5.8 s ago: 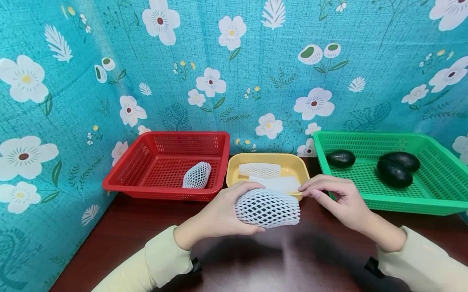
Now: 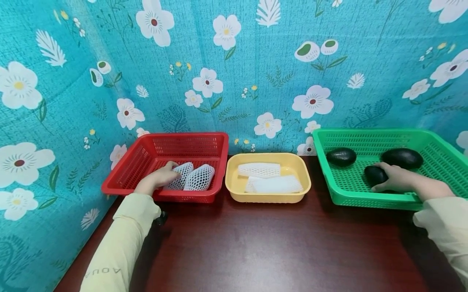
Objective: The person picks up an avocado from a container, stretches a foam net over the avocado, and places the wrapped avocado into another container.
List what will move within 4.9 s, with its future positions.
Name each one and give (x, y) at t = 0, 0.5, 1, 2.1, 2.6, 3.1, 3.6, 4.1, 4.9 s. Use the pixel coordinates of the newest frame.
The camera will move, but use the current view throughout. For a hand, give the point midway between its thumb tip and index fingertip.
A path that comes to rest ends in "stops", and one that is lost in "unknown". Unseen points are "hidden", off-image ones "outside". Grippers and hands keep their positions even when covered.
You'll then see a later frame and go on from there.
avocado wrapped in white foam net: (179, 176) (174, 178) (168, 180) stops
dark green avocado: hidden hidden (383, 173) (373, 167) (359, 171) (340, 180) (321, 190) (304, 201) (289, 219)
left hand: (183, 172) (181, 170) (180, 164) (188, 161) (201, 160) (215, 160) (231, 161) (247, 165) (265, 175)

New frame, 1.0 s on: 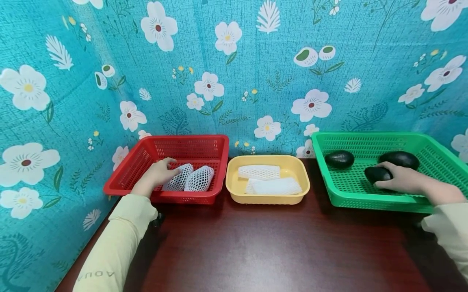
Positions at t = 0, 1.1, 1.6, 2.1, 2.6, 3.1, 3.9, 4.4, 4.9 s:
dark green avocado: (380, 175) (370, 168) (357, 172) (338, 181) (319, 190) (303, 201) (288, 219) (284, 223) (281, 227)
left hand: (181, 166) (190, 162) (202, 162) (216, 161) (232, 162) (247, 166) (265, 176) (269, 182) (270, 184)
right hand: (382, 175) (367, 168) (353, 172) (334, 180) (314, 190) (299, 202) (285, 219) (280, 224) (277, 229)

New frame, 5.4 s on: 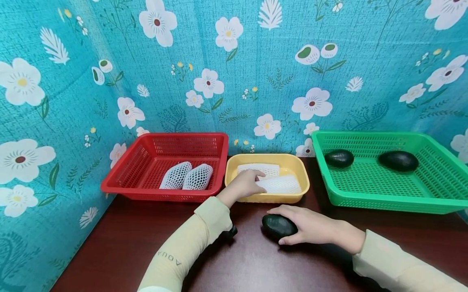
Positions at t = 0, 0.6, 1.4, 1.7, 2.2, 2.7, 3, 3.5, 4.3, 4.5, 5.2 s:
white foam net sleeve: (278, 184) (277, 179) (278, 175) (278, 175) (277, 173) (270, 179) (266, 181) (265, 183) (264, 199) (260, 204) (260, 202)
left hand: (270, 184) (269, 181) (270, 178) (269, 178) (269, 176) (262, 181) (258, 185) (256, 190) (266, 196) (268, 199) (256, 195)
right hand: (277, 228) (276, 225) (276, 223) (277, 222) (282, 212) (293, 200) (299, 188) (298, 182) (278, 206) (276, 207) (286, 210)

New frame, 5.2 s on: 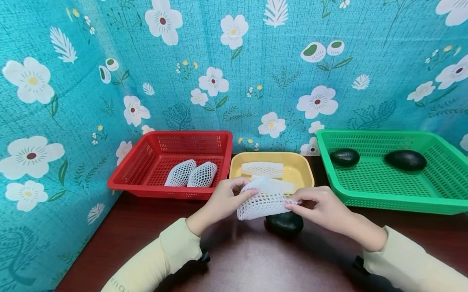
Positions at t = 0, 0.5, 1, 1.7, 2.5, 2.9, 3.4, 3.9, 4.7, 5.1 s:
white foam net sleeve: (264, 200) (262, 200) (258, 212) (258, 211) (262, 204) (262, 205) (263, 202) (259, 199) (244, 197) (243, 201)
left hand: (261, 194) (265, 198) (267, 205) (262, 202) (266, 204) (270, 206) (275, 208) (266, 205) (250, 204) (248, 207)
right hand: (290, 209) (283, 202) (281, 208) (287, 213) (285, 213) (283, 210) (282, 209) (284, 200) (291, 212) (289, 218)

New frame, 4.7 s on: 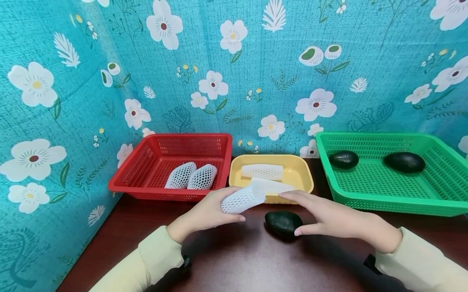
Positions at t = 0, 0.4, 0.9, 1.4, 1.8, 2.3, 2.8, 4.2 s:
dark green avocado: (284, 224) (284, 224) (283, 224) (281, 224) (283, 222) (289, 212) (289, 206) (283, 205)
white foam net sleeve: (244, 199) (242, 203) (243, 206) (243, 207) (245, 207) (244, 206) (247, 207) (260, 205)
left hand: (250, 205) (248, 209) (248, 211) (249, 212) (250, 211) (249, 211) (251, 211) (265, 206)
right hand: (290, 214) (288, 220) (283, 225) (280, 226) (282, 223) (288, 214) (287, 210) (284, 207)

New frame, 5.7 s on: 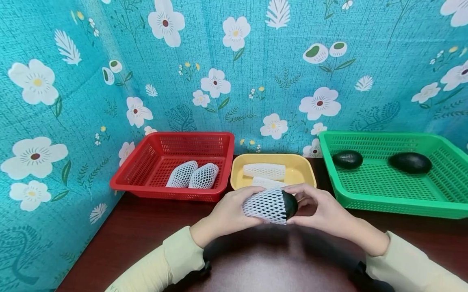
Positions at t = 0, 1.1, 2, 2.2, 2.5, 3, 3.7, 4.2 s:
dark green avocado: (276, 205) (273, 199) (269, 203) stops

